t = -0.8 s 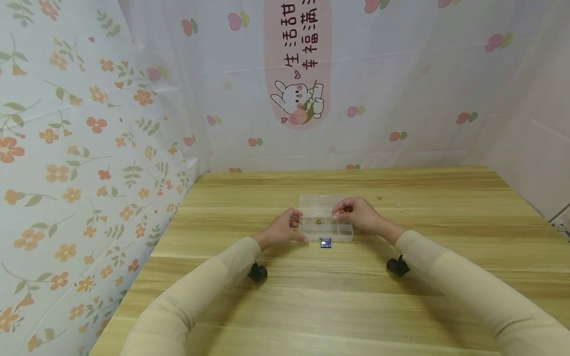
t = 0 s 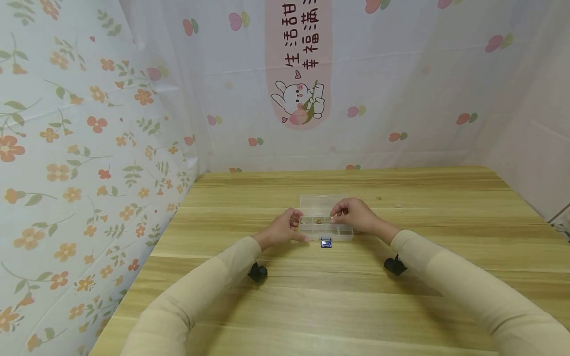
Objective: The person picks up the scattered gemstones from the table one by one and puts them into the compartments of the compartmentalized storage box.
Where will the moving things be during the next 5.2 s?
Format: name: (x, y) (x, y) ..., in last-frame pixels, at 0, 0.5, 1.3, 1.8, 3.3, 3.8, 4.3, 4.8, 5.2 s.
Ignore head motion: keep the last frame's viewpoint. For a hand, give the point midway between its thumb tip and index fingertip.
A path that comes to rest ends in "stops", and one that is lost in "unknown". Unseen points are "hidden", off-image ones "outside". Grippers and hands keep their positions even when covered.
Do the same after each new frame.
right hand: (335, 221) (334, 220) (339, 215) (354, 209) (400, 200) (401, 202) stops

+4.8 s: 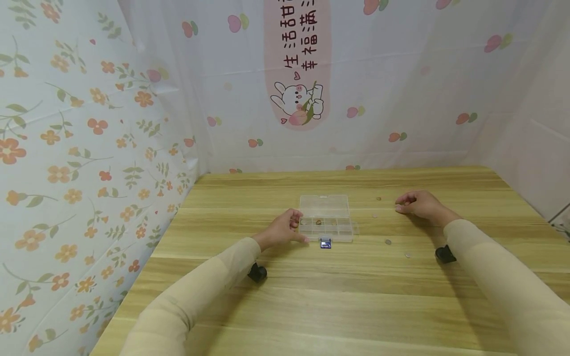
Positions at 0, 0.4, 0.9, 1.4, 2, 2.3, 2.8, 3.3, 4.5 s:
pale silvery gemstone: (396, 207) (396, 208) (396, 208) (393, 206) (386, 202) (381, 202) (372, 205) (362, 209) (344, 217)
right hand: (400, 207) (399, 207) (400, 207) (398, 204) (390, 203) (384, 203) (375, 205) (366, 210) (348, 219)

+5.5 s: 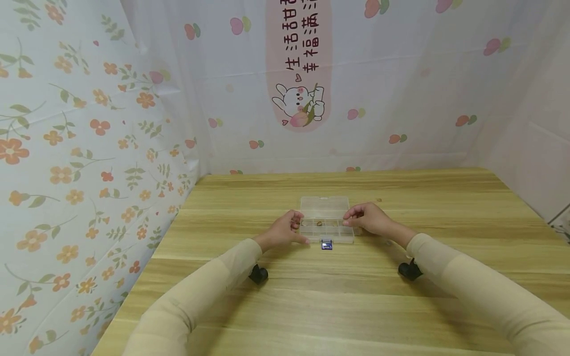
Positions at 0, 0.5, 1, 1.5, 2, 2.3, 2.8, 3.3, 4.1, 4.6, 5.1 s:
right hand: (348, 222) (350, 220) (359, 210) (371, 201) (381, 198) (383, 196) (384, 198) stops

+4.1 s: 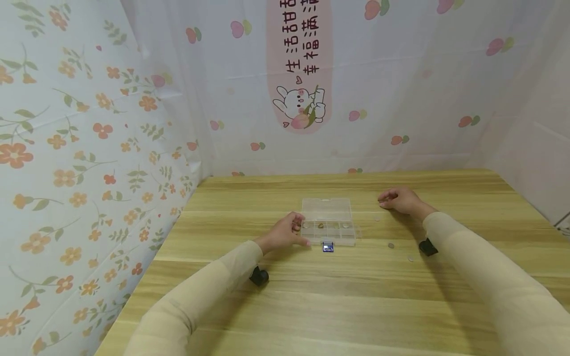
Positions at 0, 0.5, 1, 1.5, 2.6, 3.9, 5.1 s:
small brownish gemstone: (379, 203) (380, 203) (379, 203) (372, 207) (352, 210) (319, 219) (304, 229)
right hand: (383, 202) (384, 203) (385, 203) (377, 206) (357, 212) (325, 221) (309, 231)

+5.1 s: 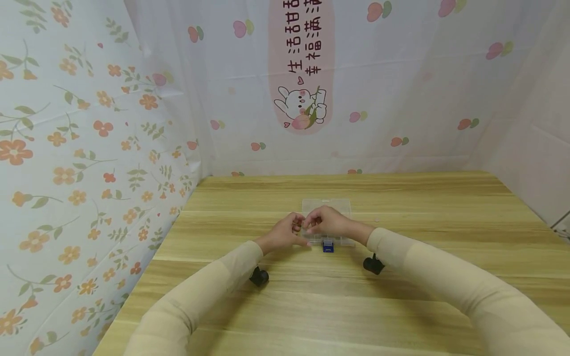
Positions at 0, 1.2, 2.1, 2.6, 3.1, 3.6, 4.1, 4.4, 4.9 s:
right hand: (309, 232) (308, 237) (318, 227) (332, 227) (352, 228) (372, 234) (393, 242) (403, 249) (412, 256)

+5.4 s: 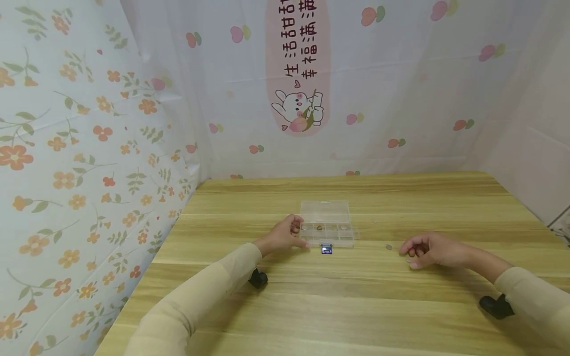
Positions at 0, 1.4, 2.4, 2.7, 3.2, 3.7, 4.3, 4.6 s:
tiny translucent gemstone: (408, 261) (406, 260) (397, 247) (390, 242) (374, 235) (359, 227) (341, 222) (334, 222)
right hand: (412, 260) (412, 262) (402, 248) (394, 243) (378, 236) (363, 228) (345, 223) (337, 223)

